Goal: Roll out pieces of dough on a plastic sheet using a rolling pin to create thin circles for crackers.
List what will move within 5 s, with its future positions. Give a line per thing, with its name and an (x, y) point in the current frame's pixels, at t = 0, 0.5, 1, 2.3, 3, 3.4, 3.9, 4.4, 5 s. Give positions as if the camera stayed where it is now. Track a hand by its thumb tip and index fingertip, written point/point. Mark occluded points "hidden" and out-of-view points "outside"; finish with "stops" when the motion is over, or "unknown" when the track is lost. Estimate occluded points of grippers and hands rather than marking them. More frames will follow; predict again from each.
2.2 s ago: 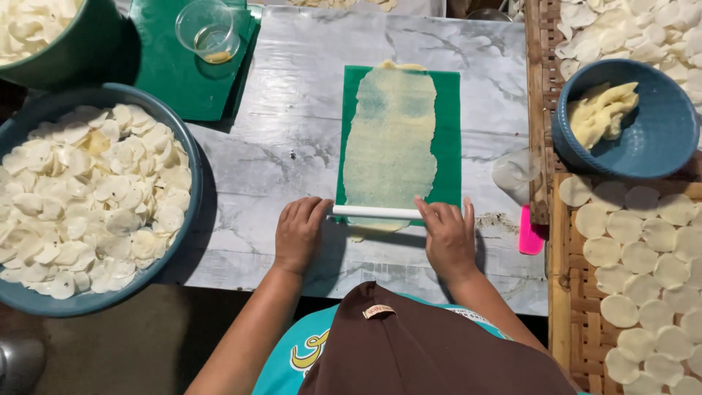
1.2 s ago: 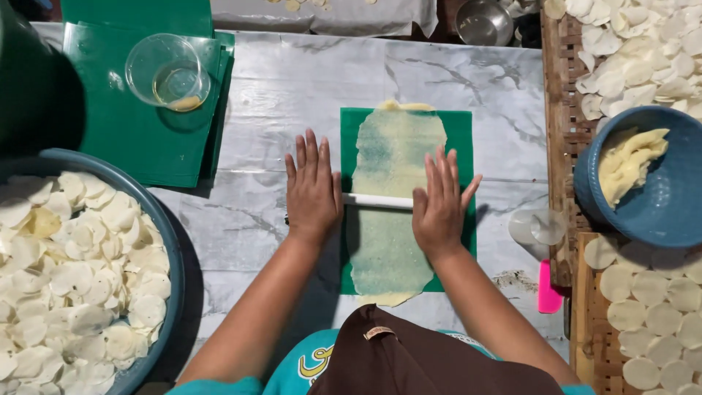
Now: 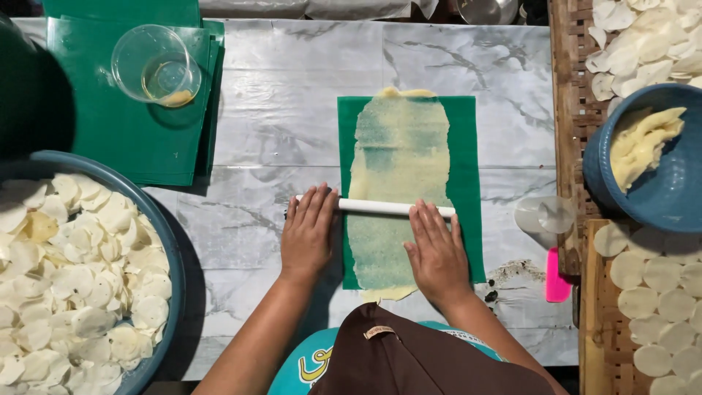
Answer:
white rolling pin: (375, 206) (375, 169) (380, 128) (385, 73) (303, 120) stops
long strip of yellow dough: hidden hidden hidden hidden hidden hidden (652, 107) outside (606, 105)
left hand: (336, 217)/(336, 190) (353, 176)/(336, 142) (354, 92)/(339, 65) (356, 86)/(349, 88) (310, 179)/(322, 157) (312, 184)/(319, 144) stops
right hand: (403, 243)/(410, 209) (389, 173)/(414, 136) (398, 74)/(427, 46) (478, 72)/(477, 57) (656, 114)/(656, 101) (621, 98)/(656, 110) (650, 111)/(655, 116) outside (629, 116)/(633, 92)

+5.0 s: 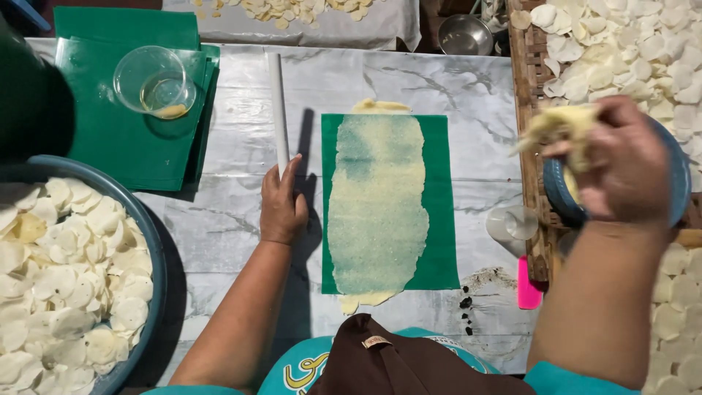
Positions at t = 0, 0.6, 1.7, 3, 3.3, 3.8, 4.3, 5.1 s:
white rolling pin: (281, 132) (281, 125) (290, 125) (343, 174) (338, 193) (340, 188) (341, 168) (336, 214)
long strip of yellow dough: (562, 127) (346, 159) (340, 179) stops
left hand: (294, 198)/(297, 157) (300, 192)/(300, 154) (303, 188)/(302, 156) (310, 183)/(309, 165) (306, 193)/(308, 170) (313, 176)/(306, 150) (312, 133)/(298, 106) (300, 217)/(308, 202)
right hand: (585, 138)/(587, 117) (337, 200)/(341, 179) (347, 157)/(345, 148) (370, 186)/(367, 168) (361, 206)/(368, 179) (358, 186)/(363, 155) (359, 132)/(377, 103) (370, 222)/(364, 201)

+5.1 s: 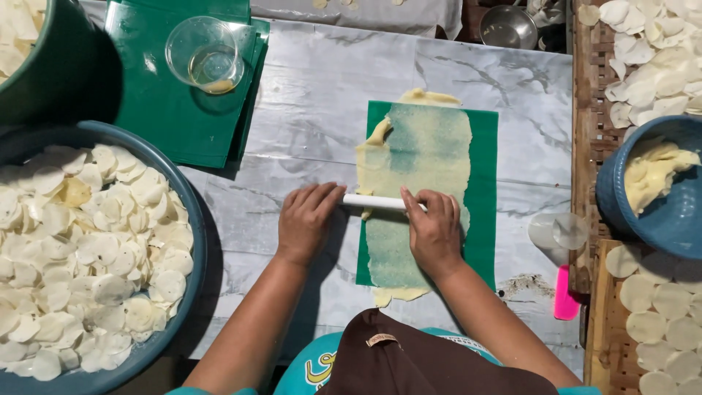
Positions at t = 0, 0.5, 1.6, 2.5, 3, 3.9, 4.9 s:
white rolling pin: (373, 202) (375, 171) (379, 209) (389, 154) (386, 205) (377, 208) (394, 173)
left hand: (336, 202)/(346, 187) (350, 140)/(336, 110) (354, 206)/(342, 176) (363, 105)/(347, 79) (344, 202)/(357, 191) (353, 178)/(342, 154) (356, 172)/(364, 163)
right hand: (407, 213)/(404, 190) (393, 138)/(411, 109) (393, 219)/(420, 184) (407, 119)/(427, 90) (418, 217)/(413, 196) (392, 179)/(401, 153) (425, 185)/(421, 172)

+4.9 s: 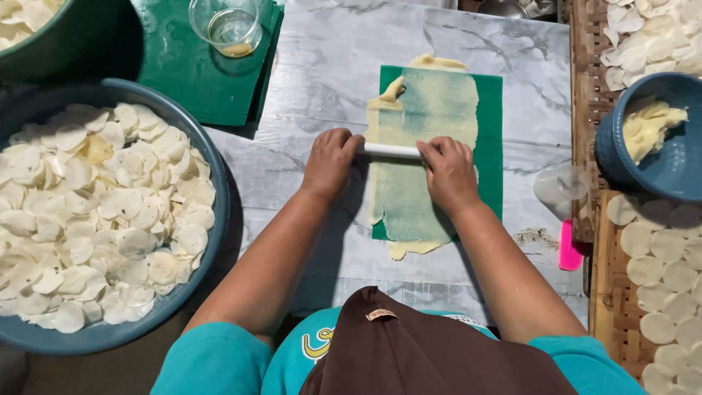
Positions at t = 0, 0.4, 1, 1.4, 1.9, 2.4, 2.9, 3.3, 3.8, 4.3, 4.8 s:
white rolling pin: (392, 150) (387, 168) (391, 198) (392, 215) (396, 266) (387, 288) (387, 284) (385, 278) (388, 225) (391, 240) (385, 260)
small scrap of dough: hidden hidden hidden hidden (411, 255) (393, 260) (381, 244) (387, 252) (387, 252) (387, 252) hidden
left hand: (353, 149)/(360, 140) (358, 123)/(338, 94) (356, 180)/(340, 151) (362, 197)/(352, 166) (352, 268)/(362, 255) (341, 285)/(353, 270) (340, 283)/(352, 269) (336, 278)/(350, 265) (351, 229)/(355, 203) (355, 259)/(352, 227) (330, 262)/(341, 249)
right hand: (423, 162)/(419, 149) (413, 124)/(432, 97) (424, 175)/(435, 154) (421, 194)/(425, 165) (434, 276)/(429, 261) (394, 261)/(397, 258) (380, 231)/(378, 226) (402, 224)/(388, 210) (415, 226)/(423, 199) (413, 262)/(424, 229) (425, 274)/(424, 255)

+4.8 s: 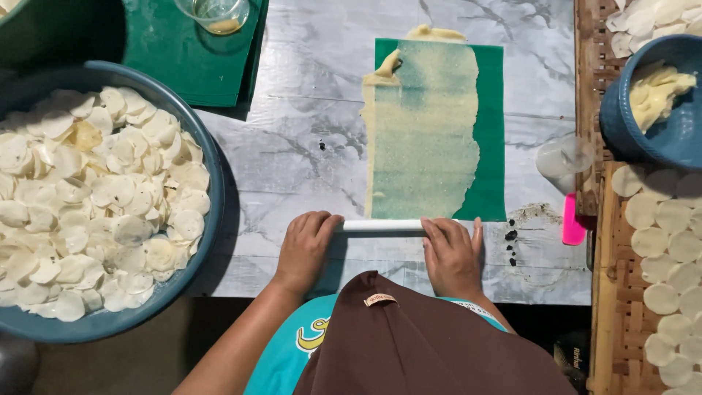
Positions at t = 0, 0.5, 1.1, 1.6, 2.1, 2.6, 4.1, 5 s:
white rolling pin: (384, 227) (392, 134) (393, 61) (386, 88) (387, 50) (388, 41) (380, 14) (428, 215)
left hand: (329, 231)/(340, 217) (344, 132)/(353, 120) outside (354, 62)/(339, 29) (360, 38)/(349, 13) (366, 44)/(359, 9) (337, 19)/(343, 6) (400, 221)/(409, 205)
right hand: (424, 240)/(422, 220) (413, 153)/(423, 123) outside (405, 104)/(409, 85) (402, 57)/(404, 33) (404, 30)/(418, 23) outside (459, 245)/(460, 213)

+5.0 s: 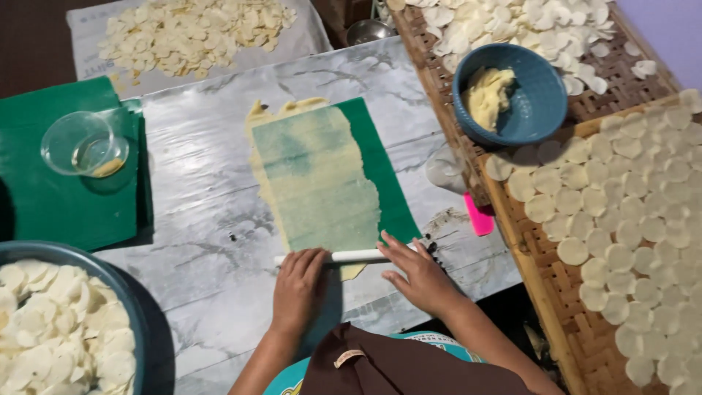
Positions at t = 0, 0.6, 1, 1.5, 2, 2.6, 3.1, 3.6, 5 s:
white rolling pin: (346, 257) (344, 278) (349, 280) (354, 283) (355, 282) (355, 280) (345, 278) stops
torn lump of yellow dough: hidden hidden hidden hidden hidden hidden (569, 94) (554, 92) (377, 205)
small blue dough bowl: (509, 95) (509, 95) (509, 95) (522, 121) (552, 111) (564, 105) (568, 100) (551, 102) (538, 103)
left hand: (324, 271)/(326, 254) (349, 283)/(345, 268) (358, 284)/(355, 270) (363, 289)/(361, 274) (365, 285)/(361, 271) (365, 282)/(364, 269) (468, 186)/(476, 172) (513, 106)/(529, 93) (332, 210)/(332, 195)
right hand: (385, 273)/(375, 243) (503, 96)/(509, 113) (501, 100)/(512, 114) (511, 111)/(519, 107) (546, 95)/(542, 95) (543, 72)/(560, 94) (567, 97)/(558, 83) (561, 94)/(561, 69) (383, 195)/(380, 181)

